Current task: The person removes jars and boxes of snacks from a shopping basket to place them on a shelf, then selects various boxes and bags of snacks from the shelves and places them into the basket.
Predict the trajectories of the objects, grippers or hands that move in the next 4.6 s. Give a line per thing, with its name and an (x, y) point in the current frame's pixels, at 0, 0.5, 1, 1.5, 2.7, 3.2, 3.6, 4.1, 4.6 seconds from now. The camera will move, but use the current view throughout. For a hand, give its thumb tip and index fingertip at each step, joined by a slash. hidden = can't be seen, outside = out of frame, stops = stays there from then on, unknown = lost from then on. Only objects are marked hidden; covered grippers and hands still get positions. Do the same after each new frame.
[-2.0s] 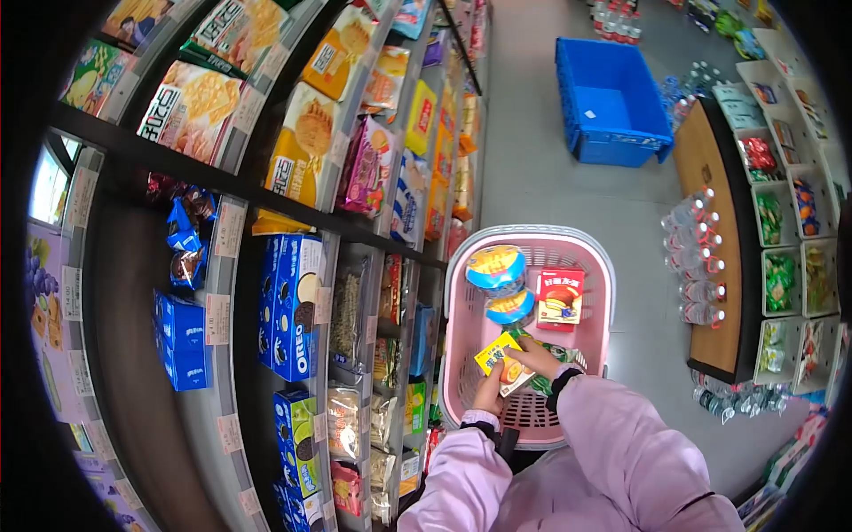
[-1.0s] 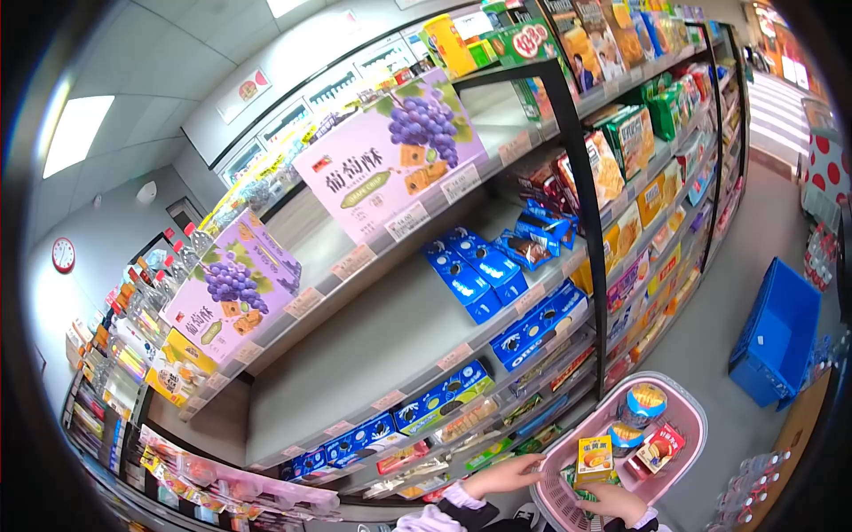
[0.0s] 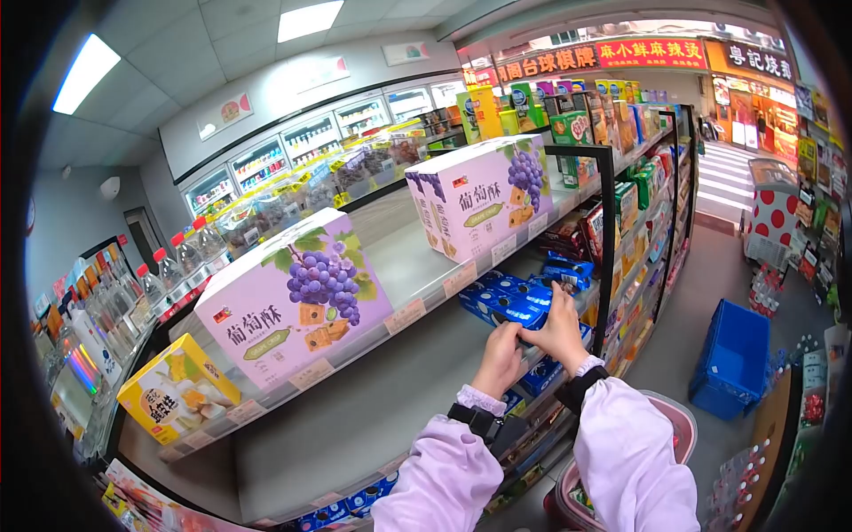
bunch of blue Oreo boxes: (507, 301) (510, 309) (552, 324) (648, 440) (636, 486) (632, 487) (630, 485) stops
bunch of blue snack packets: (567, 271) (567, 271) (567, 271) (567, 271) (567, 271) (567, 271) (567, 271) (567, 271) (550, 279)
left hand: (519, 322)/(522, 323) (497, 333)/(522, 339) (541, 334)/(561, 320) (649, 444)/(651, 438) (629, 482)/(632, 488) (621, 486)/(623, 491) (619, 492)/(623, 491) (591, 396)/(601, 374) (542, 287)/(539, 289)
right hand: (522, 327)/(558, 282) (528, 318)/(567, 272) (581, 360)/(626, 304) (652, 477)/(692, 453) (635, 508)/(647, 505) (628, 511)/(642, 498) (631, 508)/(646, 491) (610, 392)/(604, 364) (561, 268)/(572, 259)

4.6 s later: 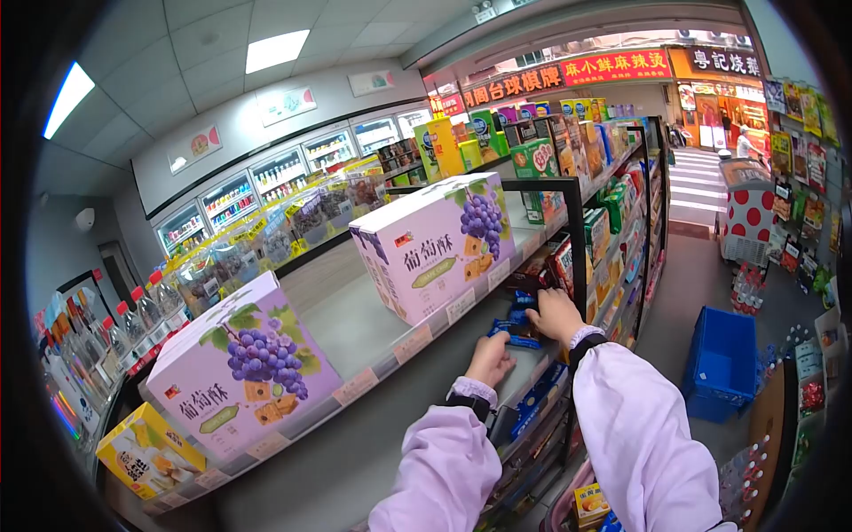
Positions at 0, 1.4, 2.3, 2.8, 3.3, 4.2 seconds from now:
bunch of blue snack packets: (519, 322) (513, 339) (497, 349) (610, 483) (627, 494) (616, 488)
left hand: (509, 334)/(507, 336) (498, 332)/(501, 336) (496, 349)/(496, 349) (609, 475)/(604, 467) (625, 496)/(611, 496) (607, 524)/(607, 508)
right hand: (529, 311)/(541, 300) (515, 332)/(540, 326) (512, 343)/(508, 350) (620, 474)/(621, 467) (633, 497)/(633, 491) (621, 526)/(620, 511)

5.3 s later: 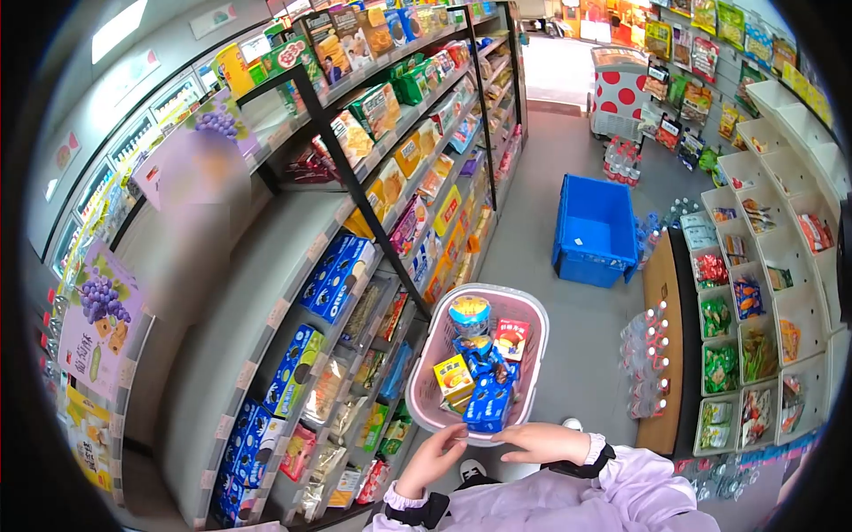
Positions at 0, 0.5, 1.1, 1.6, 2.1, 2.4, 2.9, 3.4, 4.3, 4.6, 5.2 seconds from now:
bunch of red and white cracker packs: (342, 141) (342, 141) (342, 141) (342, 141) (342, 141) (334, 154) (332, 155) (329, 158) (303, 188) (289, 219) (283, 230)
left hand: (465, 447)/(464, 428) (576, 345)/(568, 337) (492, 277)/(483, 275) (377, 172)/(371, 173) (300, 149)/(309, 155) (294, 147)/(318, 153) (299, 140)/(322, 148) (298, 140)/(315, 147) (270, 164)/(270, 180) (252, 210)/(249, 224) (246, 211)/(248, 225)
right hand: (504, 460)/(494, 441) (625, 339)/(611, 330) (553, 243)/(539, 243) (435, 149)/(416, 140) (380, 143)/(368, 122) (370, 148)/(361, 125) (346, 146)/(349, 126) (346, 151)/(342, 129) (321, 164)/(315, 165) (302, 175)/(303, 189) (357, 168)/(336, 154)

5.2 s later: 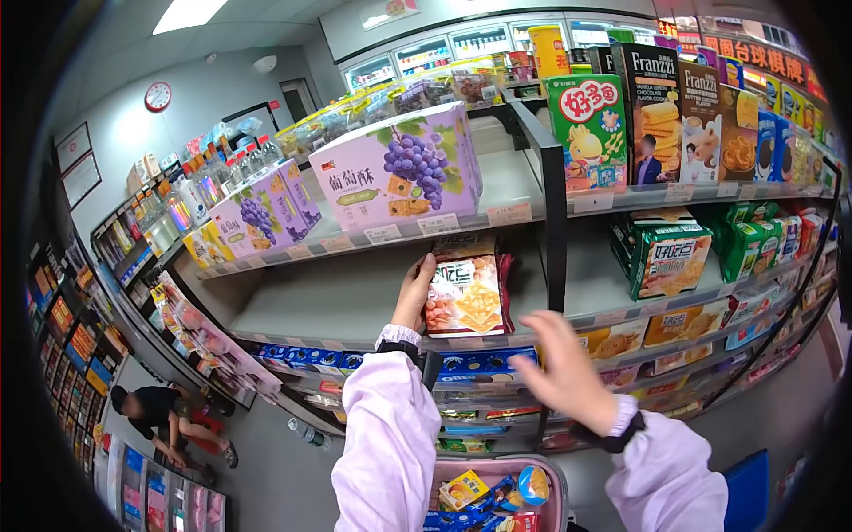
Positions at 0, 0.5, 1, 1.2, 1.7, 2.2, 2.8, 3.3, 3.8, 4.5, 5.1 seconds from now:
bunch of red and white cracker packs: (465, 293) (456, 294) (401, 363) (369, 421) (245, 435) (222, 354) (246, 302) (243, 308) (240, 303) stops
left hand: (430, 255)/(439, 257) (440, 280)/(435, 261) (381, 356)/(377, 320) (350, 436)/(324, 381) (234, 459)/(217, 409) (208, 353)/(212, 326) (230, 291)/(238, 281) (217, 293)/(221, 290) (226, 300)/(220, 285) (293, 475)/(302, 475) outside
right hand: (519, 362)/(527, 315) (456, 300)/(478, 267) (403, 382)/(432, 328) (377, 461)/(400, 393) (251, 473)/(268, 427) (212, 372)/(230, 340) (245, 308)/(259, 284) (238, 314)/(255, 297) (232, 315)/(254, 297) (312, 521)/(332, 517) outside

